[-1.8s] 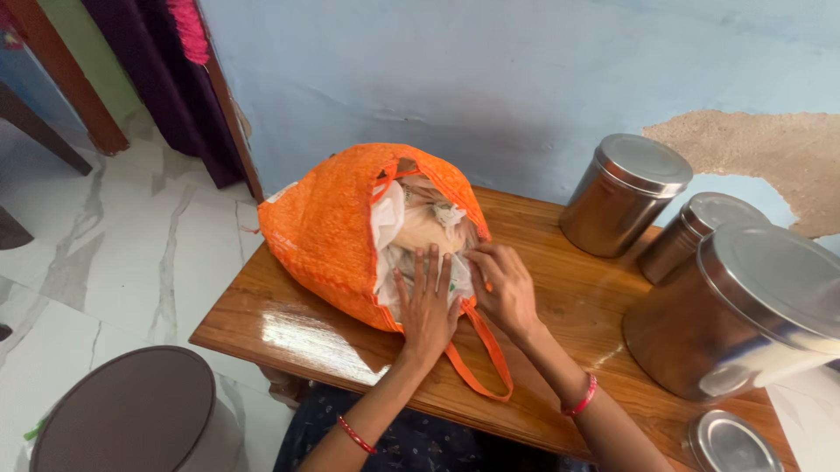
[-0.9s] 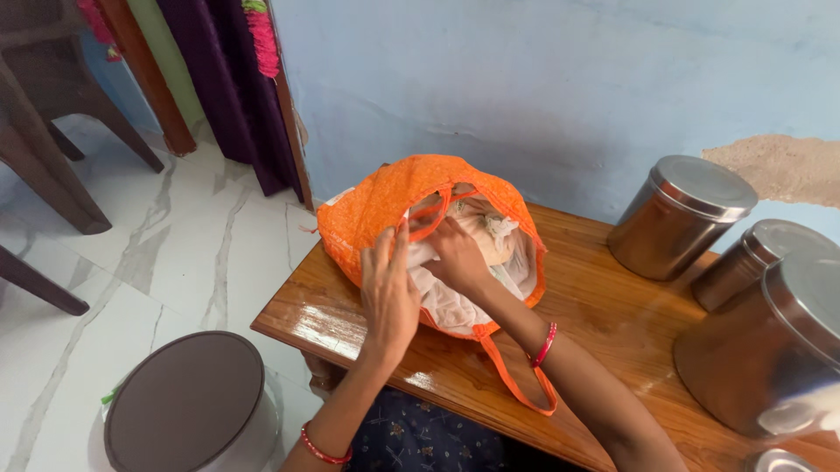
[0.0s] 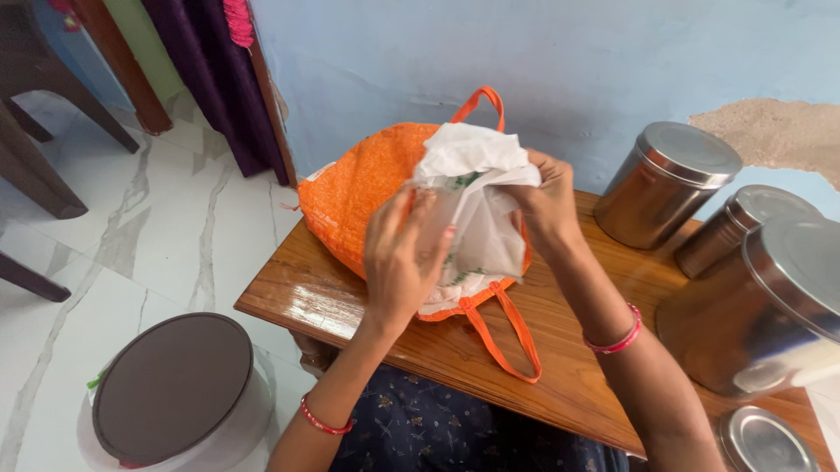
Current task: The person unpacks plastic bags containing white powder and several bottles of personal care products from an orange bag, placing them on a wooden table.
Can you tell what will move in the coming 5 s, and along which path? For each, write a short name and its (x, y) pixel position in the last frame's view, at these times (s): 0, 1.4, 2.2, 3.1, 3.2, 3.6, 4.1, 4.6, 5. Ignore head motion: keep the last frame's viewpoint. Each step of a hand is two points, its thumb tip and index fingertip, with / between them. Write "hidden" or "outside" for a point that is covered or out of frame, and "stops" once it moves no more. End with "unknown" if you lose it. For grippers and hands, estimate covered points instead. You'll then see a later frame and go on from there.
small crumpled white plastic bag: (475, 203) (591, 296) (594, 314) (580, 218) (580, 178) (556, 199) (578, 205) stops
left hand: (451, 235)/(429, 199) (626, 285)/(604, 236) (603, 298)/(609, 249) (555, 246)/(546, 241) (550, 260)/(541, 251) (545, 288)/(532, 276) (478, 227)/(458, 188) (427, 214)/(417, 206) (425, 230)/(413, 222)
right hand: (491, 179)/(489, 163) (611, 258)/(642, 208) (610, 256)/(591, 260) (598, 220)/(601, 204) (595, 189)/(601, 178) (559, 215)/(587, 190) (541, 277)/(546, 262) (481, 218)/(494, 183) (493, 199)/(493, 185)

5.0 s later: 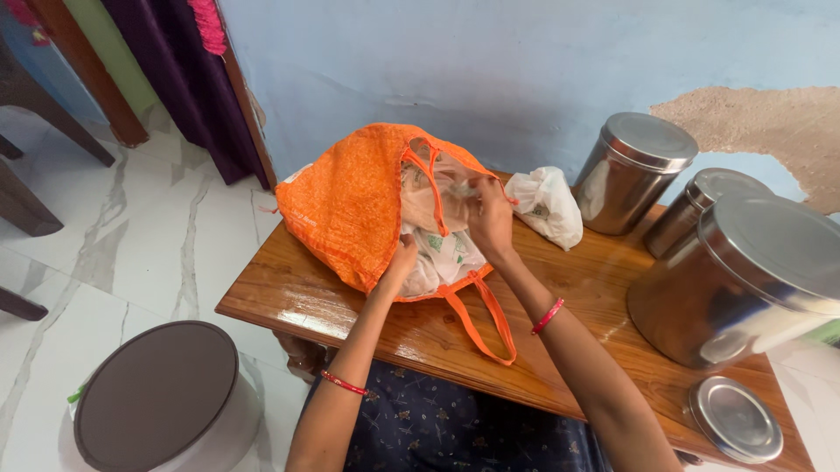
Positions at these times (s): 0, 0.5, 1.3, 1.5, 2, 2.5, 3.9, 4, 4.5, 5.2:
plastic bag of beige grains: (438, 201) (479, 222) (570, 275) (576, 276) (615, 246) stops
plastic bag with dark contents: hidden hidden (472, 219) (472, 219) (472, 219) (472, 219) (453, 207) (459, 207) (539, 233) (558, 277)
left hand: (408, 232)/(397, 225) (453, 252)/(433, 207) (532, 262)/(547, 263) (538, 260)/(555, 262) (609, 273)/(582, 228) (610, 291)/(605, 245) (451, 276)/(441, 247) (450, 277)/(440, 248) (483, 266)/(498, 257) (518, 257)/(588, 313)
right hand: (471, 199)/(470, 185) (504, 171)/(503, 161) (599, 187)/(591, 182) (604, 191)/(596, 187) (654, 194)/(654, 186) (646, 222)/(642, 213) (463, 204)/(463, 184) (471, 199)/(471, 186) (587, 180)/(580, 183) (616, 215)/(616, 226)

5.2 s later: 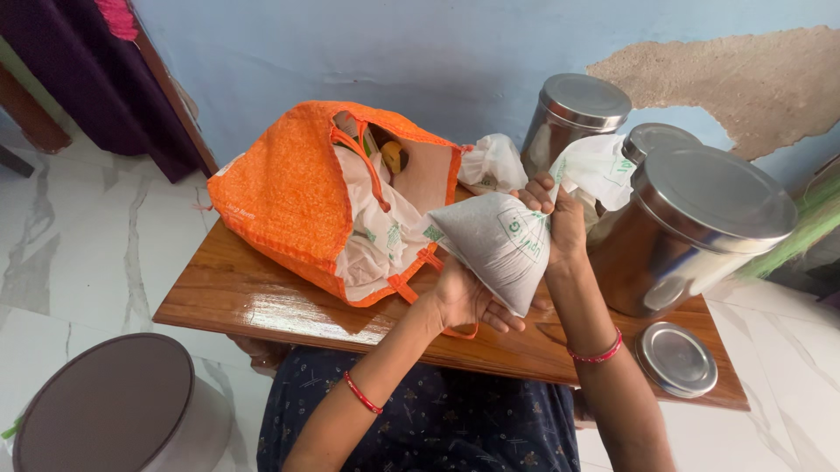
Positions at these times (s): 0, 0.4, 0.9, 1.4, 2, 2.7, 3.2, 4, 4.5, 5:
plastic bag with dark contents: (501, 244) (504, 244) (504, 246) (500, 248) (526, 271) (519, 212) (527, 209) (507, 221) stops
left hand: (462, 228)/(533, 275) (460, 225)/(538, 270) (463, 231)/(533, 275) (461, 234)/(529, 276) (501, 272)/(480, 242) (538, 303)/(528, 261) (561, 293)/(543, 240) (508, 281)/(492, 256) (357, 278)/(356, 251) (313, 289)/(305, 260)
right hand: (550, 176)/(550, 187) (552, 177)/(553, 188) (550, 179)/(554, 189) (541, 182)/(547, 192) (569, 202)/(554, 216) (536, 185)/(531, 184) (565, 175)/(557, 161) (517, 224)/(541, 176) (415, 258)/(410, 238) (360, 229)/(330, 216)

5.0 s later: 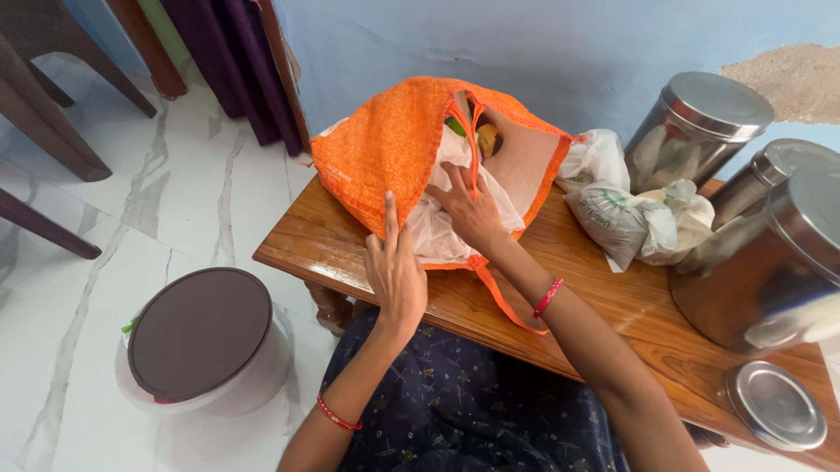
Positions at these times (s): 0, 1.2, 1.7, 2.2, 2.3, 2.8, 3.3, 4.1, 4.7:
knotted plastic bag of white powder: hidden hidden (472, 214) (496, 194) (514, 191) (627, 214) (638, 260) (643, 256) (642, 253)
white plastic bag with green print: (444, 229) (468, 220) (506, 226) stops
left hand: (407, 252)/(405, 223) (446, 248)/(446, 215) (453, 228)/(444, 215) (478, 233)/(464, 198) (486, 240)/(484, 204) (529, 251)/(528, 201) (575, 224)/(618, 247) (609, 279)/(588, 266) (589, 261)/(588, 261)
right hand: (454, 203)/(429, 185) (448, 256)/(440, 241) (464, 180)/(482, 174) (498, 141)/(503, 132) (514, 141)/(520, 136) (659, 178)/(664, 162) (702, 205)/(697, 189) (668, 225)/(657, 216) (662, 225)/(653, 218)

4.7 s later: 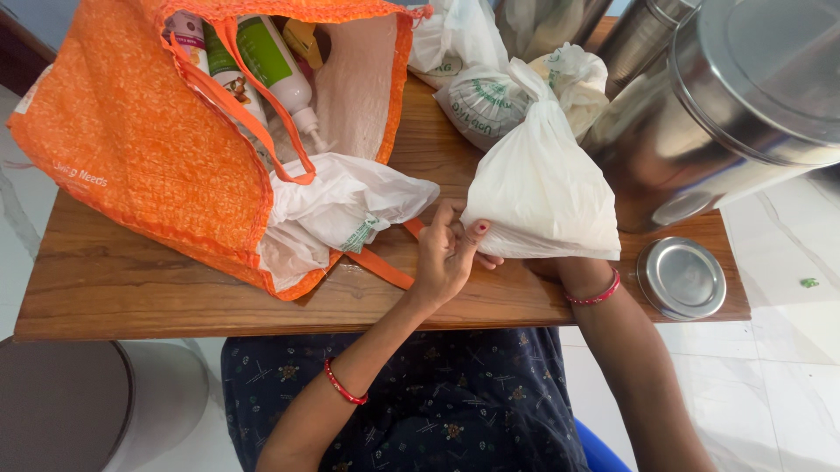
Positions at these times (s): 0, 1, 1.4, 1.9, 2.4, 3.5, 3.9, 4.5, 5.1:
orange tote bag: (210, 131) (210, 131) (210, 131) (210, 131) (210, 131) (210, 131) (210, 131) (214, 147) (202, 165)
knotted plastic bag of white powder: (542, 190) (549, 197) (547, 203) (511, 215) (516, 222) (393, 51) (402, 75) (393, 82) (393, 82)
white plastic bag with green print: (341, 207) (341, 207) (341, 207) (341, 207) (341, 207) (300, 198) (314, 186) (309, 199) (284, 223)
left hand: (483, 222)/(482, 214) (475, 222)/(488, 223) (469, 218)/(484, 223) (452, 208)/(459, 220) (523, 246)/(483, 199) (345, 97)/(313, 60) (461, 175)/(434, 120) (256, 269)/(227, 212) (175, 310)/(99, 248)
right hand: (558, 145)/(546, 137) (556, 151)/(547, 145) (552, 165)/(542, 160) (537, 134)/(538, 126) (536, 159)/(536, 149) outside (416, 47)/(413, 25) (337, 191)/(329, 166) (261, 273)/(234, 180)

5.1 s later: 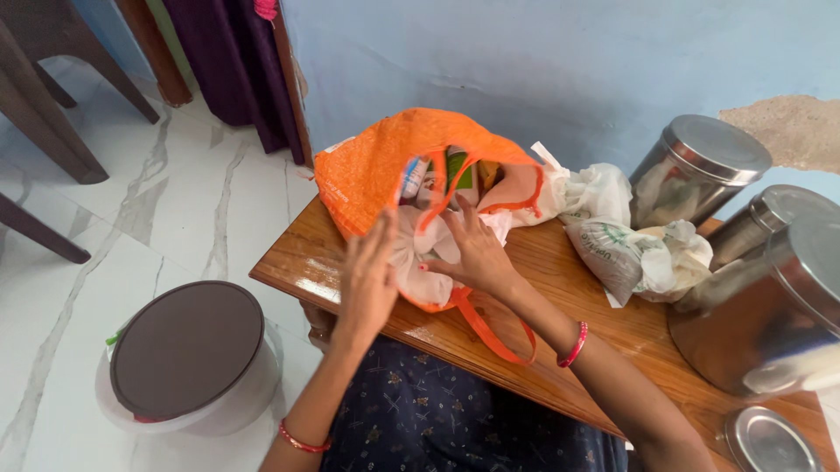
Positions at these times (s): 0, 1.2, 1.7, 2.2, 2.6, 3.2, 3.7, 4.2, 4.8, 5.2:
orange tote bag: (413, 197) (430, 188) stops
white plastic bag with green print: (440, 249) (546, 288) (544, 285) (544, 285) (541, 287) (544, 284) (545, 284) (546, 284) (560, 298) (596, 286)
left hand: (383, 263)/(388, 207) (548, 342)/(527, 258) (521, 245)/(516, 267) (550, 284)/(512, 248) (514, 260)/(508, 260) (583, 312)/(518, 239) (547, 277)/(519, 253) (530, 265)/(517, 253) (522, 284)/(515, 265) (564, 310)/(553, 288)
right hand: (425, 268)/(439, 206) (575, 220)/(579, 208) (567, 229)/(572, 226) (568, 229)/(572, 226) (566, 230)/(570, 226) (566, 229)/(570, 226) (568, 231)/(571, 228) (569, 231)/(571, 226) (594, 242)/(600, 231) (621, 225)/(633, 214)

